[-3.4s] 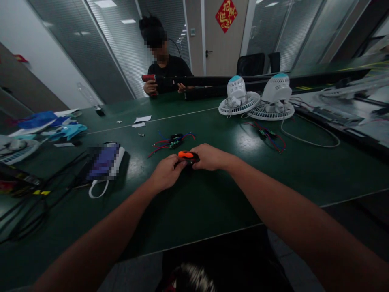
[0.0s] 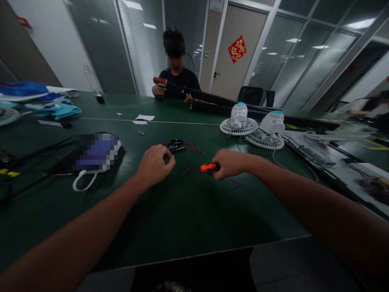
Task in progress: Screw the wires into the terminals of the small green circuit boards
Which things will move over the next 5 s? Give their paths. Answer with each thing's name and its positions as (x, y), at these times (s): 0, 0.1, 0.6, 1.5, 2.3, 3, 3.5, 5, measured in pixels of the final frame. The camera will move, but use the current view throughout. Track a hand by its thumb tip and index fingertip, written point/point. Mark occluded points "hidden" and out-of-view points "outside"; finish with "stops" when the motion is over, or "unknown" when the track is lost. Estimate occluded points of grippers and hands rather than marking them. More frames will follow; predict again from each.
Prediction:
orange and black screwdriver: (209, 168) (195, 178) (214, 137) (204, 156) (205, 160) stops
small green circuit board with red and blue wires: (214, 174) (200, 182) (201, 185) (199, 190) stops
left hand: (172, 158)/(170, 159) (164, 155)/(164, 154) (196, 185)/(195, 175) (194, 193)/(194, 191) stops
right hand: (215, 178)/(220, 175) (202, 186)/(206, 180) (202, 136)/(203, 136) (194, 155)/(199, 139) (190, 161)/(200, 147) (194, 153)/(196, 152) (202, 151)/(202, 144) (197, 153)/(204, 141)

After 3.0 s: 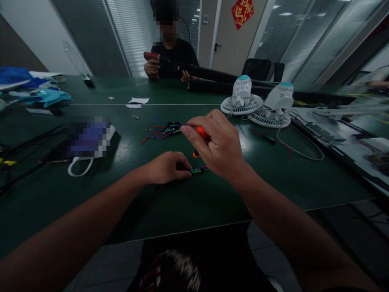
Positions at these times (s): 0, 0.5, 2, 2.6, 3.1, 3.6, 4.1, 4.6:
right hand: (184, 129)/(188, 129) (193, 127)/(194, 120) (189, 130)/(196, 115) (187, 132)/(193, 124) (192, 129)/(189, 120) (187, 133)/(192, 124) (192, 130)/(190, 121) (201, 128)/(193, 117)

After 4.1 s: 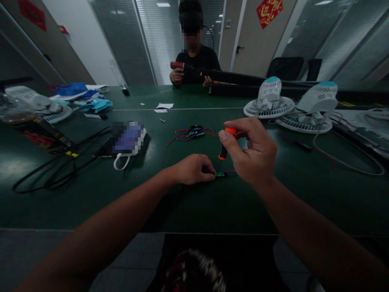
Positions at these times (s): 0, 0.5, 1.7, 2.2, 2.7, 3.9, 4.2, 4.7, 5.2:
right hand: (223, 135)/(223, 127) (233, 133)/(225, 123) (222, 136)/(225, 126) (229, 133)/(224, 124) (222, 136)/(222, 125) (226, 134)/(221, 124) (226, 135)/(222, 126) (228, 133)/(222, 122) (221, 136)/(221, 125)

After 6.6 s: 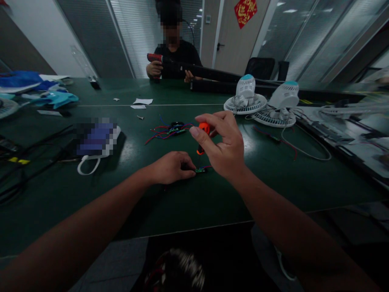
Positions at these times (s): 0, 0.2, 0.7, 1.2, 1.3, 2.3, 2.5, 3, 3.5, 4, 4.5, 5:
right hand: (194, 131)/(195, 121) (198, 129)/(194, 119) (196, 130)/(195, 121) (201, 128)/(196, 117) (203, 128)/(195, 118) (199, 129)/(196, 122) (194, 130)/(195, 121) (203, 128)/(194, 118) (196, 130)/(197, 122) (204, 128)/(198, 118) (197, 129)/(196, 120) (201, 128)/(198, 120)

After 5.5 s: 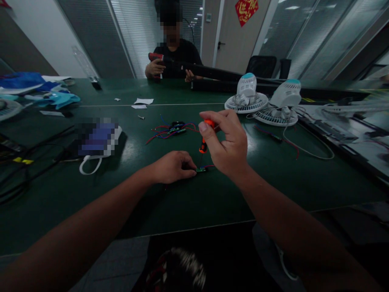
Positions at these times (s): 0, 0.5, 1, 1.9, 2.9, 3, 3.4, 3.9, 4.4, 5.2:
right hand: (202, 126)/(199, 116) (197, 129)/(199, 120) (203, 127)/(198, 117) (205, 128)/(202, 114) (201, 127)/(198, 118) (203, 127)/(199, 117) (195, 130)/(196, 120) (201, 127)/(196, 118) (202, 127)/(197, 116) (199, 129)/(194, 117)

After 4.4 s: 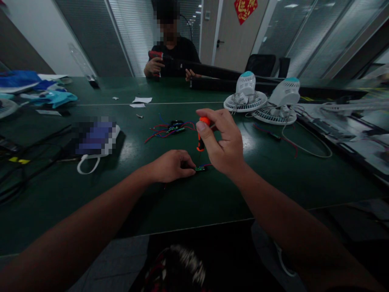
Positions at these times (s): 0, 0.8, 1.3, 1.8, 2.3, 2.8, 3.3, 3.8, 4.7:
right hand: (201, 126)/(195, 115) (198, 128)/(193, 116) (195, 131)/(192, 116) (193, 131)/(193, 117) (196, 130)/(196, 109) (199, 128)/(197, 113) (194, 131)/(196, 115) stops

